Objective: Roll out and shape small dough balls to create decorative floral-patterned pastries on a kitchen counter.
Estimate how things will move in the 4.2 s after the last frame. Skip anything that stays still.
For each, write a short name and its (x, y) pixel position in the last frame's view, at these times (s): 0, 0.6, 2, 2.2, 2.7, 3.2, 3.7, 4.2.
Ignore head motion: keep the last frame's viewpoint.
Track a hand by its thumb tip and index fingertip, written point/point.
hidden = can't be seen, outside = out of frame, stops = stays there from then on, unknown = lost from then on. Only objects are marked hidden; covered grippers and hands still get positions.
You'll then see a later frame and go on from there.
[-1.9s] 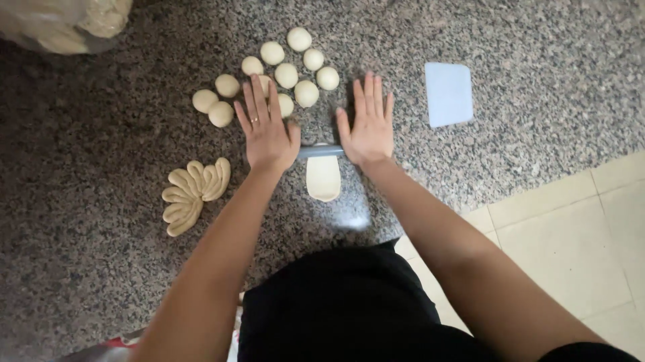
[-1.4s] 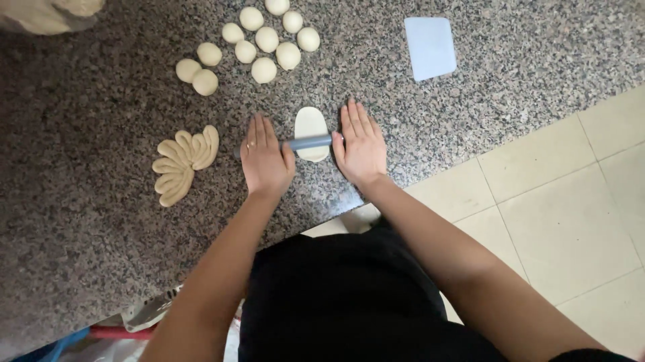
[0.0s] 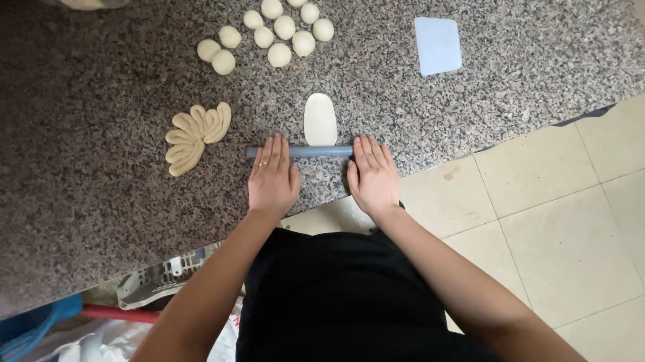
blue-grey rolling pin: (317, 151) (317, 138) (319, 127) (321, 132) (320, 146) (322, 160) (321, 163) (321, 157)
left hand: (295, 164)/(285, 139) (295, 130)/(280, 110) (296, 117)/(279, 82) (295, 123)/(281, 97) (294, 145)/(282, 121) (296, 167)/(288, 140) (296, 179)/(289, 149) (295, 163)/(288, 135)
right hand: (350, 161)/(355, 136) (346, 124)/(354, 99) (335, 111)/(356, 81) (336, 121)/(358, 95) (337, 146)/(359, 115) (353, 160)/(361, 134) (353, 171)/(360, 145) (357, 157)/(363, 131)

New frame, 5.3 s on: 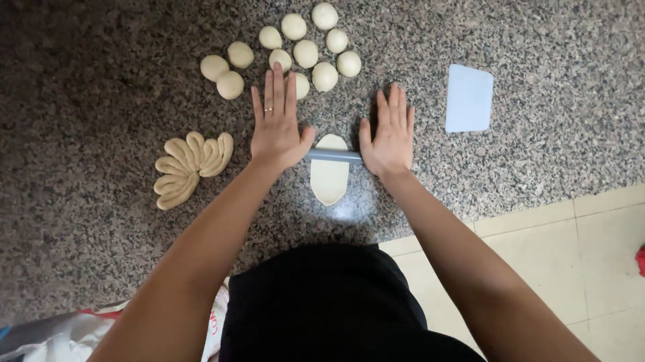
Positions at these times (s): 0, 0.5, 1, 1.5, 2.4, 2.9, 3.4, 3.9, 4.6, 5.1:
blue-grey rolling pin: (331, 155) (332, 139) (330, 158) (328, 163) (331, 153) (328, 132) (329, 121) (329, 120) (330, 128) (331, 147)
pale piece of dough: (330, 171) (330, 171) (330, 171) (332, 187) (330, 178) (330, 161) stops
left hand: (306, 129)/(291, 73) (301, 93)/(289, 42) (298, 127)/(280, 82) (296, 150)/(280, 112) (302, 123)/(285, 77) (291, 78)/(263, 36) (292, 55)/(280, 15) (295, 56)/(289, 15) (292, 73)/(283, 37) (297, 113)/(280, 71)
right hand: (363, 121)/(380, 93) (375, 91)/(377, 86) (360, 129)/(379, 108) (359, 152)/(376, 130) (361, 127)/(384, 102) (367, 84)/(385, 67) (375, 62)/(377, 66) (373, 57)/(375, 61) (382, 81)/(382, 80) (366, 116)/(385, 101)

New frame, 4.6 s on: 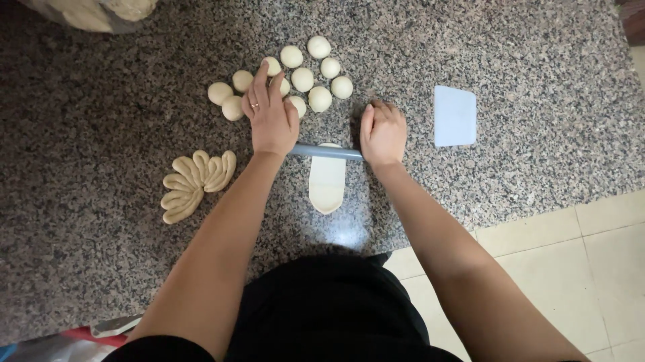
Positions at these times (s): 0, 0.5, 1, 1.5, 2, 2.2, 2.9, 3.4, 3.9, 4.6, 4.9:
blue-grey rolling pin: (326, 152) (327, 171) (323, 203) (316, 238) (413, 131) (406, 118) (405, 125) stops
pale piece of dough: (326, 180) (326, 180) (326, 180) (326, 180) (326, 180) (326, 180) (329, 192) (328, 198) (329, 190) (330, 192) (331, 165)
left hand: (289, 104)/(281, 75) (294, 139)/(278, 103) (288, 192)/(279, 167) (274, 242)/(274, 215) (281, 217)/(285, 194) (287, 208)/(293, 186) (323, 162)/(331, 141) (322, 183)/(330, 153) (325, 182)/(330, 158) (321, 188)/(330, 162) (323, 191)/(330, 165)
right hand: (369, 108)/(370, 108) (356, 139)/(373, 125) (348, 205)/(363, 178) (358, 241)/(354, 225) (428, 180)/(438, 169) (421, 161)/(432, 151) (341, 161)/(336, 137) (338, 184)/(334, 155) (336, 188)/(331, 163) (338, 190)/(334, 163) (338, 193)/(333, 170)

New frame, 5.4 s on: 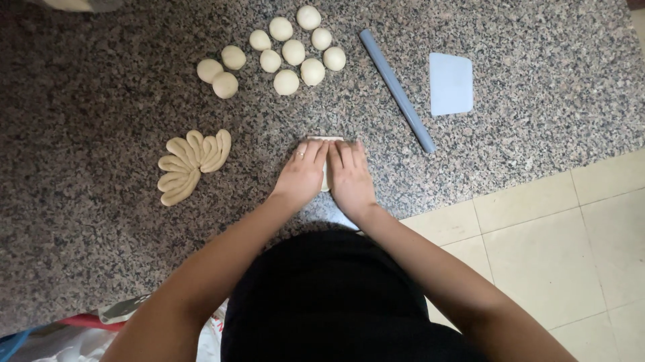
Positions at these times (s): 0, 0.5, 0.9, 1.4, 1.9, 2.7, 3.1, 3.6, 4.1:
pale piece of dough: (326, 166) (325, 169) (326, 159) (324, 159) (327, 163) (326, 171) (327, 132) (331, 121) (330, 126)
left hand: (320, 168)/(327, 141) (319, 168)/(326, 140) (320, 174)/(326, 152) (318, 181)/(325, 156) (320, 185)/(327, 160) (313, 172)/(316, 167) (315, 126)/(319, 120) (324, 146)/(329, 124) (325, 155)/(329, 127)
right hand: (335, 169)/(330, 143) (334, 168)/(330, 140) (337, 177)/(328, 153) (335, 181)/(326, 158) (337, 180)/(329, 162) (338, 170)/(340, 165) (341, 127)/(341, 120) (343, 148)/(332, 125) (340, 148)/(331, 129)

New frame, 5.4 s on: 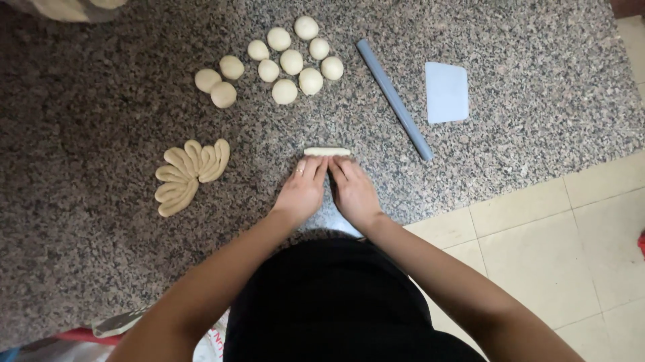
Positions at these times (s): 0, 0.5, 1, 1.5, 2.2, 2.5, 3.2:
pale piece of dough: (328, 152) (328, 154) (318, 159) (308, 164) (308, 160) hidden hidden
left hand: (320, 184)/(326, 157) (321, 185)/(326, 160) (328, 146)/(311, 123) (310, 177)/(298, 147) (303, 164)/(293, 138) (339, 147)/(323, 115) (339, 136)/(307, 100)
right hand: (338, 178)/(328, 159) (337, 179)/(327, 161) (325, 146)/(325, 119) (308, 140)/(318, 109) (310, 143)/(311, 112) (323, 142)/(324, 108) (322, 116)/(330, 85)

